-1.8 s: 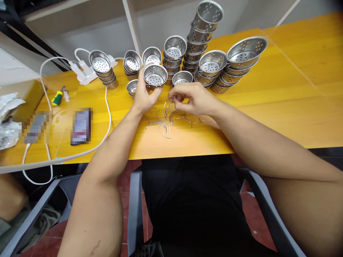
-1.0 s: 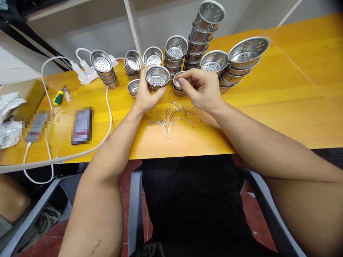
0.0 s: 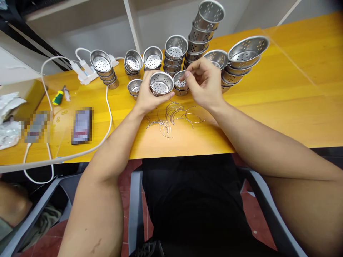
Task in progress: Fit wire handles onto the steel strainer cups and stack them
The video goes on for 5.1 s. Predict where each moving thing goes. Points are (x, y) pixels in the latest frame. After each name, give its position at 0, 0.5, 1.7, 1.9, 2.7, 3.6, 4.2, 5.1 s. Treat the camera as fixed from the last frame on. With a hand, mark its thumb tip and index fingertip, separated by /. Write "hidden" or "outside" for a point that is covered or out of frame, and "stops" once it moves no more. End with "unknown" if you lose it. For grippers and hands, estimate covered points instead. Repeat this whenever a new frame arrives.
perforated steel strainer cup: (161, 84) (165, 80) (169, 85) (167, 86) (168, 85) (166, 81) (183, 73) (184, 73)
perforated steel strainer cup: (135, 86) (135, 86) (135, 86) (135, 86) (135, 86) (135, 86) (135, 86) (140, 81)
thin curved wire handle: (180, 79) (178, 75) (176, 81) (169, 88) (172, 87) (171, 89) hidden hidden
left hand: (171, 97)/(163, 75) (172, 92)/(165, 68) (177, 98)/(171, 78) (174, 98)/(172, 80) (173, 101)/(171, 77) (175, 93)/(166, 68) (175, 98)/(170, 76) (147, 92)/(136, 75)
right hand: (182, 74)/(184, 76) (180, 75)/(179, 75) (174, 75)/(173, 80) (174, 88)/(172, 85) (169, 91)/(175, 82) (171, 94)/(163, 88) (176, 83)/(177, 85) (175, 110)/(174, 113)

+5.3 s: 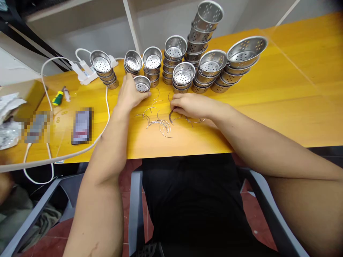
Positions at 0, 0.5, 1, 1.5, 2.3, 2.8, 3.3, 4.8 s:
perforated steel strainer cup: (141, 84) (137, 84) (137, 77) (153, 77) (156, 82) (160, 80) (164, 83) (167, 87)
thin curved wire handle: hidden (169, 113) (168, 109) (171, 93) (176, 86) (179, 81) (176, 83) (171, 89)
left hand: (149, 95)/(137, 79) (143, 94)/(134, 81) (151, 87)/(133, 72) (166, 90)/(152, 65) (171, 92)/(157, 73) (174, 90)/(162, 70) (181, 95)/(166, 73) (173, 102)/(171, 79)
right hand: (175, 109)/(175, 113) (174, 109)/(173, 112) (174, 106)/(175, 109) (169, 89)/(171, 89) (173, 78)/(177, 81) (175, 74)/(179, 78) (173, 79)/(176, 81) (173, 92)/(176, 86)

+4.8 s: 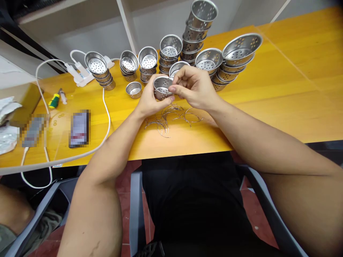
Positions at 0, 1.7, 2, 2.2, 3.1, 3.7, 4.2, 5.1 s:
perforated steel strainer cup: (163, 87) (160, 85) (161, 81) (179, 63) (181, 68) (170, 77) (172, 75) (175, 74)
short stack of strainer cups: (176, 86) (176, 86) (176, 86) (176, 86) (176, 86) (168, 91) (170, 90) (173, 90)
left hand: (170, 102)/(168, 79) (168, 99)/(161, 72) unknown
right hand: (169, 92)/(173, 86) (163, 101)/(162, 94) (164, 96)/(166, 93) (172, 82)/(176, 81) (175, 87)/(178, 86) (172, 93)/(169, 92) (173, 93)/(169, 79) (169, 92)/(166, 87)

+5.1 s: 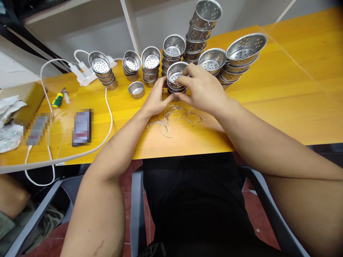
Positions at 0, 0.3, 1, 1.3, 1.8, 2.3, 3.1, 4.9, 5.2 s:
perforated steel strainer cup: (137, 89) (137, 89) (137, 89) (137, 89) (138, 88) (148, 78) (151, 80) (154, 80) (154, 78)
short stack of strainer cups: (175, 89) (176, 89) (180, 87) (180, 87) stops
thin curved wire handle: hidden hidden hidden hidden hidden hidden (167, 115) (176, 89) (184, 85)
left hand: (176, 96)/(172, 77) (177, 96)/(172, 74) (176, 93)/(170, 80) (154, 77)/(143, 66) (154, 85)/(131, 71) (157, 91)/(143, 67) (161, 93)/(148, 69) (157, 98)/(154, 70) (160, 96)/(153, 67)
right hand: (171, 92)/(169, 87) (173, 88)/(171, 85) (177, 86)/(170, 73) (173, 91)/(164, 82) (175, 91)/(168, 80) (178, 96)/(177, 95) (168, 110)/(168, 114) (171, 87)/(169, 84) (178, 77)/(174, 79)

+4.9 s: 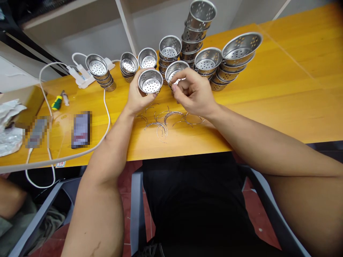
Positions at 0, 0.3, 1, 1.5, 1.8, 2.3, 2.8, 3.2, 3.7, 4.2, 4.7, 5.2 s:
perforated steel strainer cup: (177, 73) (177, 73) (177, 73) (177, 73) (177, 73) (177, 73) (177, 73) (177, 73) (177, 73) (177, 73) (178, 74) (183, 70)
perforated steel strainer cup: (150, 82) (150, 80) (160, 83) (165, 86) (167, 87) (163, 86) (164, 86) (160, 84) (159, 84) (154, 81) (150, 78) (151, 79)
short stack of strainer cups: (176, 87) (176, 87) (176, 87) (176, 87) (176, 87) (176, 87) (176, 87) (176, 87) (176, 87) (176, 87) (180, 88) (184, 84)
thin curved wire handle: (173, 90) (180, 86) (175, 82) (177, 85) (176, 84) (168, 91) (167, 91) (168, 90) (163, 94) hidden hidden hidden
left hand: (155, 99)/(151, 71) (157, 97)/(150, 69) (169, 99)/(158, 71) (173, 110)/(165, 73) (174, 109)/(166, 75) (170, 108)/(167, 74) (169, 106)/(167, 74) (168, 100)/(162, 72) (164, 104)/(161, 72) unknown
right hand: (167, 88)/(165, 85) (173, 79)/(171, 80) (170, 76)/(171, 77) (169, 80)/(171, 80) (170, 80)/(169, 77) (165, 96)/(172, 89) (165, 93)/(173, 89) (167, 92)/(168, 82) (165, 105)/(160, 92) (156, 120)/(147, 99) (156, 113)/(154, 84) (160, 105)/(162, 74)

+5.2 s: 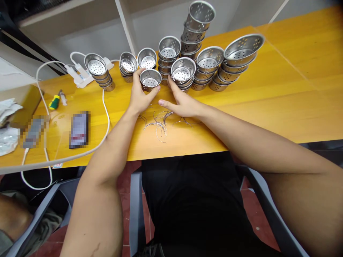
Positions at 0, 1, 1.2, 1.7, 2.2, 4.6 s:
perforated steel strainer cup: (183, 71) (195, 67) (194, 70) stops
perforated steel strainer cup: (151, 79) (157, 88) (160, 89) (167, 89) (174, 89) (174, 89)
short stack of strainer cups: (184, 84) (191, 82) stops
medium stack of strainer cups: (206, 68) (215, 63) stops
leaning stack of strainer cups: (234, 62) (244, 61) (244, 61) (244, 61) (244, 61) hidden
left hand: (159, 89)/(146, 69) (164, 98)/(154, 80) (163, 99)/(156, 81) (167, 100)/(161, 80) (161, 91)/(158, 80) (164, 89)/(139, 52)
right hand: (159, 106)/(161, 74) (163, 99)/(168, 73) (161, 101)/(162, 75) (160, 113)/(154, 109) (160, 114)/(159, 114) unknown

